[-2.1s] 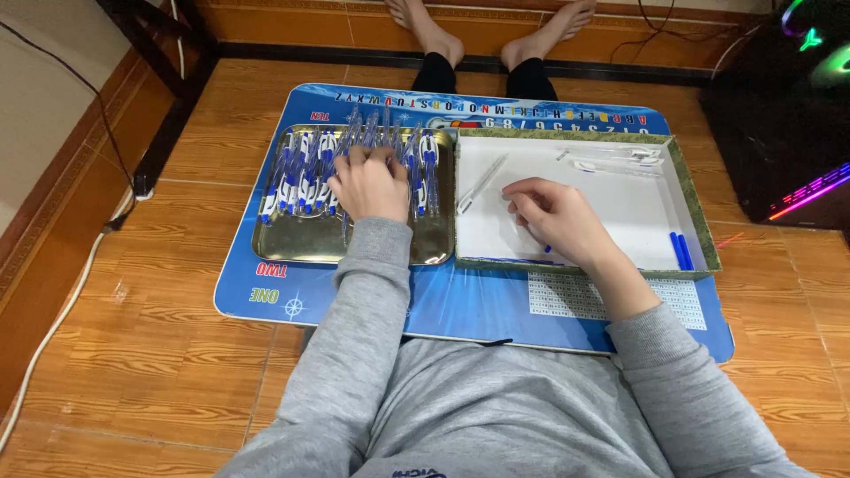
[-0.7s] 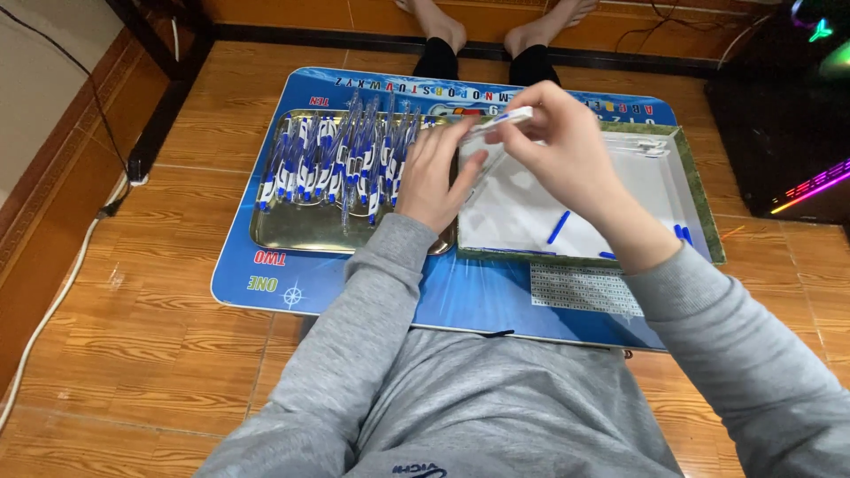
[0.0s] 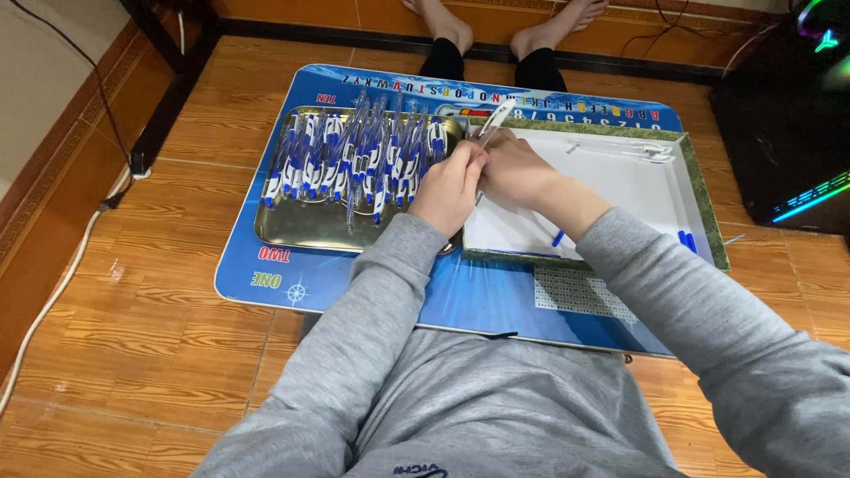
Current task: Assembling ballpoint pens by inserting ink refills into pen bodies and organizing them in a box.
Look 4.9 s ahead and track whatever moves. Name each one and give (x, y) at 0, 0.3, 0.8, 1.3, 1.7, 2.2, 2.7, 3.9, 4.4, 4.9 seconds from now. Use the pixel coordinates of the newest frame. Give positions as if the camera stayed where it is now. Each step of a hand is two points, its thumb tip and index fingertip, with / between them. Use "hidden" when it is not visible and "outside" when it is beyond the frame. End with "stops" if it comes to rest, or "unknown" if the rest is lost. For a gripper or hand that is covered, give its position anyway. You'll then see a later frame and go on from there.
clear pen barrel with white clip: (486, 134) (484, 135) (487, 133) (486, 133) (461, 127) (457, 140) (452, 142) (453, 148) (468, 173) (479, 184)
thin blue ink refill: hidden hidden hidden hidden hidden hidden hidden (510, 251) (520, 173) (520, 168)
left hand: (481, 159)/(485, 160) (480, 161)/(487, 161) (483, 159)/(488, 160) (490, 158)/(490, 152) (467, 137)/(464, 118) (467, 140)/(475, 107) (467, 138)/(465, 126) (470, 141)/(472, 131) (495, 166)/(497, 161) (502, 179)/(507, 169)
right hand: (469, 175)/(470, 161) (476, 170)/(471, 152) (475, 161)/(472, 145) (474, 158)/(472, 144) (478, 155)/(476, 143) (483, 130)/(474, 119) (482, 122)/(477, 118) (513, 257)/(517, 255) (554, 169)/(539, 171) (549, 160)/(547, 167)

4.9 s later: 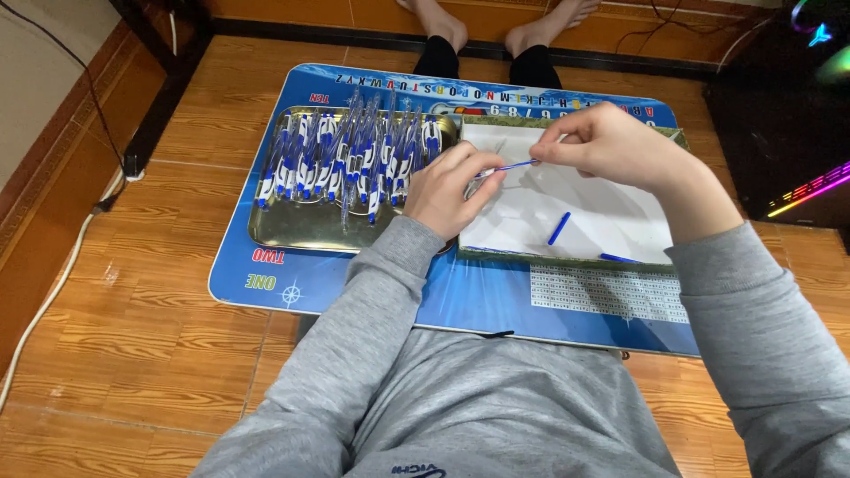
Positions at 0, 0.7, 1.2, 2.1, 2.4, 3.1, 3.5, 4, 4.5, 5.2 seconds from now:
clear pen barrel with white clip: (474, 181) (468, 170) (471, 170) (500, 171) (499, 174) (499, 174) (498, 169) (499, 172) (500, 171) (481, 138)
blue pen plunger: (618, 258) (618, 258) (635, 263) (596, 129) (571, 138) (565, 140) (545, 150) (534, 155) (534, 152) (493, 115)
left hand: (498, 175)/(503, 166) (494, 166)/(491, 157) (494, 166)/(492, 159) (542, 156)/(545, 148) (541, 160)/(544, 152) (541, 161)/(541, 152) (536, 159)/(535, 155) (541, 161)/(537, 155) (530, 162)/(534, 159) (496, 138)/(490, 105)
right hand: (545, 156)/(543, 163) (629, 252)/(634, 253) (637, 262)/(637, 267) (581, 135)/(586, 127) (553, 149)/(561, 141) (582, 133)/(582, 120) (553, 157)/(540, 153) (561, 172)/(540, 155) (559, 190)/(542, 189) (559, 194)/(540, 194)

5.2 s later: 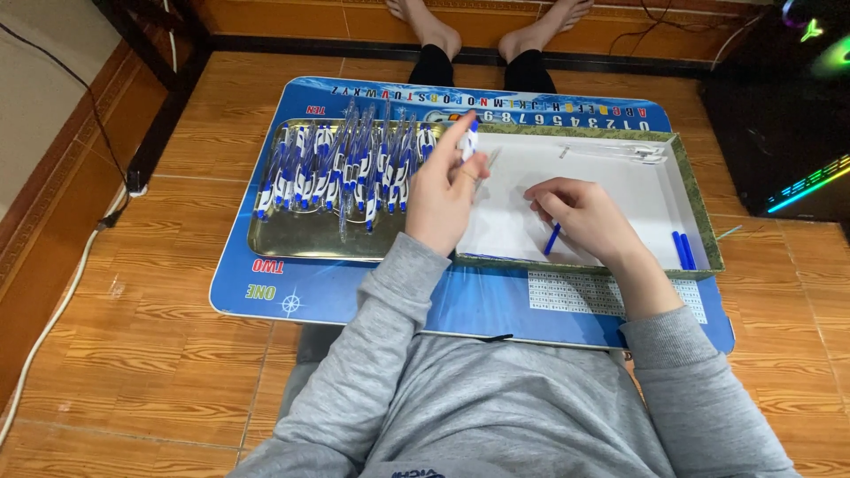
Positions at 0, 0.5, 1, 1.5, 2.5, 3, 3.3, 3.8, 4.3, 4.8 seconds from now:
clear pen barrel with white clip: (466, 149) (351, 119) (355, 139) hidden hidden hidden hidden hidden hidden hidden
clear pen barrel with white clip: hidden hidden hidden hidden hidden hidden (605, 152) (605, 152) (605, 154) (630, 109)
blue pen plunger: (474, 127) (323, 136) hidden hidden hidden hidden hidden hidden hidden hidden
left hand: (480, 148)/(474, 117) (347, 120)/(345, 112) (373, 168)/(367, 160) (389, 149)/(392, 143) (484, 183)/(493, 182) (480, 182)/(491, 178) (467, 176)/(473, 168) (467, 181)/(474, 172) (463, 179)/(476, 163) (439, 148)/(444, 120)
right hand: (545, 200)/(528, 200) (545, 197)/(529, 201) (545, 199)/(528, 202) (544, 200)/(527, 204) (620, 161)/(622, 150) (628, 163)/(630, 150) (625, 164)/(625, 150) (614, 164)/(620, 150) (617, 155)/(622, 147) (604, 136)/(606, 130)

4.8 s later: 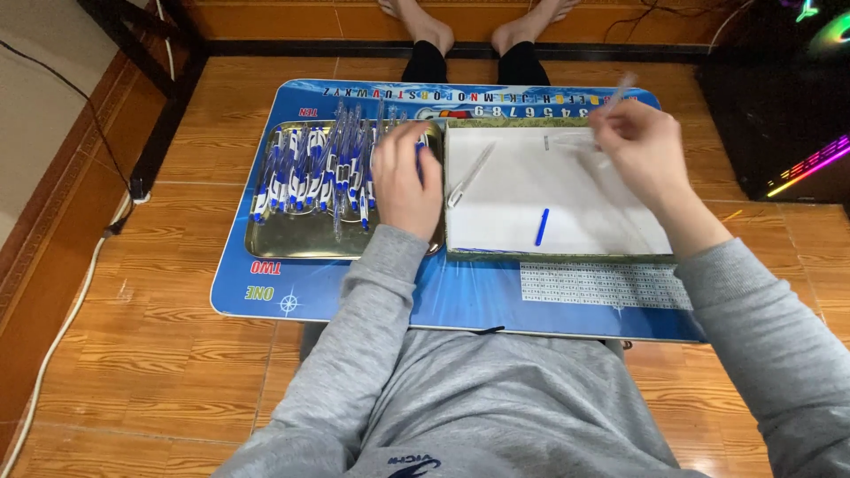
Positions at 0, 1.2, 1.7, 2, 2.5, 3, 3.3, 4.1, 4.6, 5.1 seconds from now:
clear pen barrel with white clip: (614, 101) (495, 128) (482, 142) (430, 163) (471, 180) (468, 177) (464, 179) (443, 170) (443, 169) (473, 187)
thin blue ink refill: hidden hidden hidden hidden hidden hidden hidden (498, 251) (508, 254) (538, 165)
small metal spring: (546, 142) hidden (543, 161) (522, 156) (508, 150) (503, 148) hidden hidden hidden hidden
left hand: (426, 148)/(430, 119) (467, 170)/(462, 161) (460, 165)/(456, 145) (424, 120)/(429, 108) (508, 168)/(511, 154) (497, 164)/(500, 155) (498, 169)/(496, 156) (474, 160)/(473, 150) (475, 160)/(474, 151) (508, 187)/(508, 181)
right hand: (589, 129)/(591, 123) (546, 159)/(546, 151) (548, 165)/(541, 162) (539, 162)/(526, 155) (518, 149)/(508, 136) (514, 152)/(505, 138) (507, 158)/(492, 148) (497, 253)/(507, 248) (500, 255)/(500, 255) (565, 166)/(563, 174)

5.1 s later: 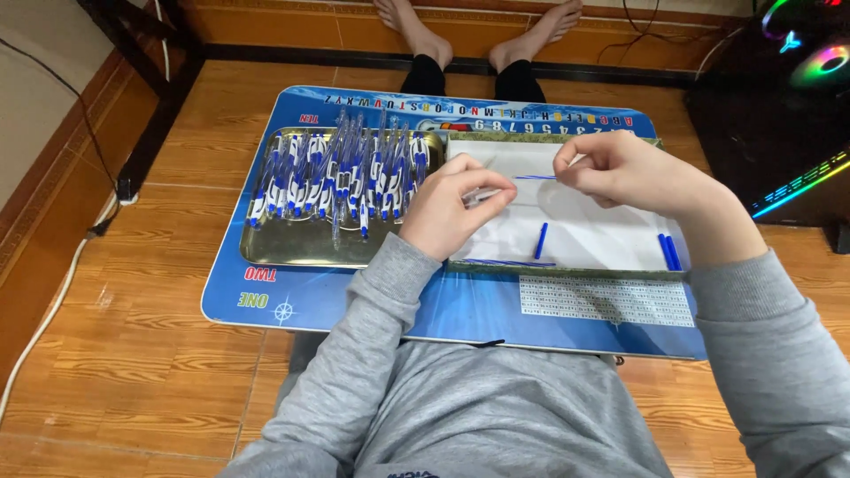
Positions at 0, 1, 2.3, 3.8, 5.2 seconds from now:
clear pen barrel with white clip: (474, 198) (511, 188) (486, 189) (474, 198) (435, 180)
thin blue ink refill: (538, 178) (508, 190) hidden hidden hidden
left hand: (509, 199)/(509, 193) (552, 183)/(551, 167) (525, 187)/(523, 172) (512, 193)/(514, 179) (467, 168)/(469, 160)
right hand: (565, 180)/(562, 187) (583, 222)/(580, 188) (615, 265)/(628, 281) (486, 202)/(474, 164) (597, 188)/(600, 176)

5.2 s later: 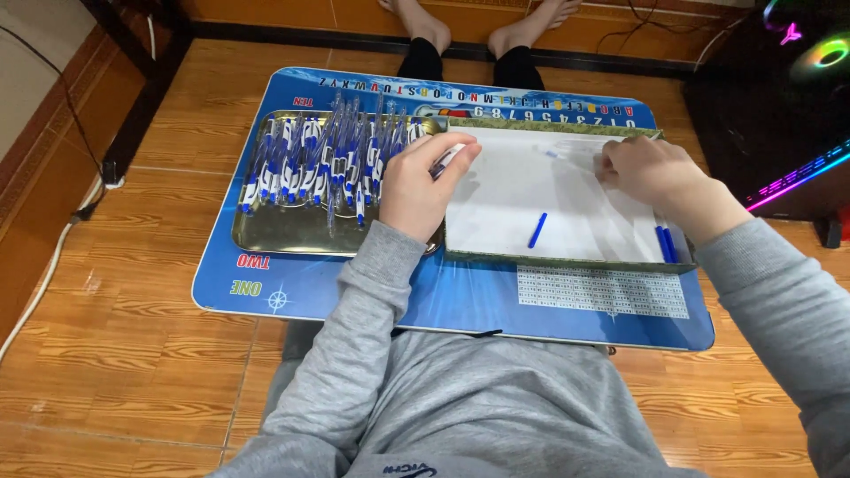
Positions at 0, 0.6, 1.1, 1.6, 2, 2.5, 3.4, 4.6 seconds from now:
clear pen barrel with white clip: (442, 163) (449, 168) (454, 171) (456, 172) (455, 170) (481, 183) (480, 186) (470, 180)
blue pen plunger: (537, 230) (537, 230) (537, 230) (544, 233) (540, 203) (535, 162) (540, 160) (509, 163)
left hand: (476, 152)/(478, 143) (482, 157)/(481, 150) (484, 162)/(485, 155) (485, 165)/(487, 158) (484, 158)/(486, 157) (509, 181)/(509, 174) (509, 180)/(517, 176) (500, 155)/(506, 186)
right hand: (602, 178)/(606, 166) (588, 166)/(595, 161) (536, 241)/(520, 237) (555, 238)/(546, 230) (557, 220)/(543, 199) (532, 168)/(525, 151) (525, 171)/(531, 148) (527, 183)/(504, 158)

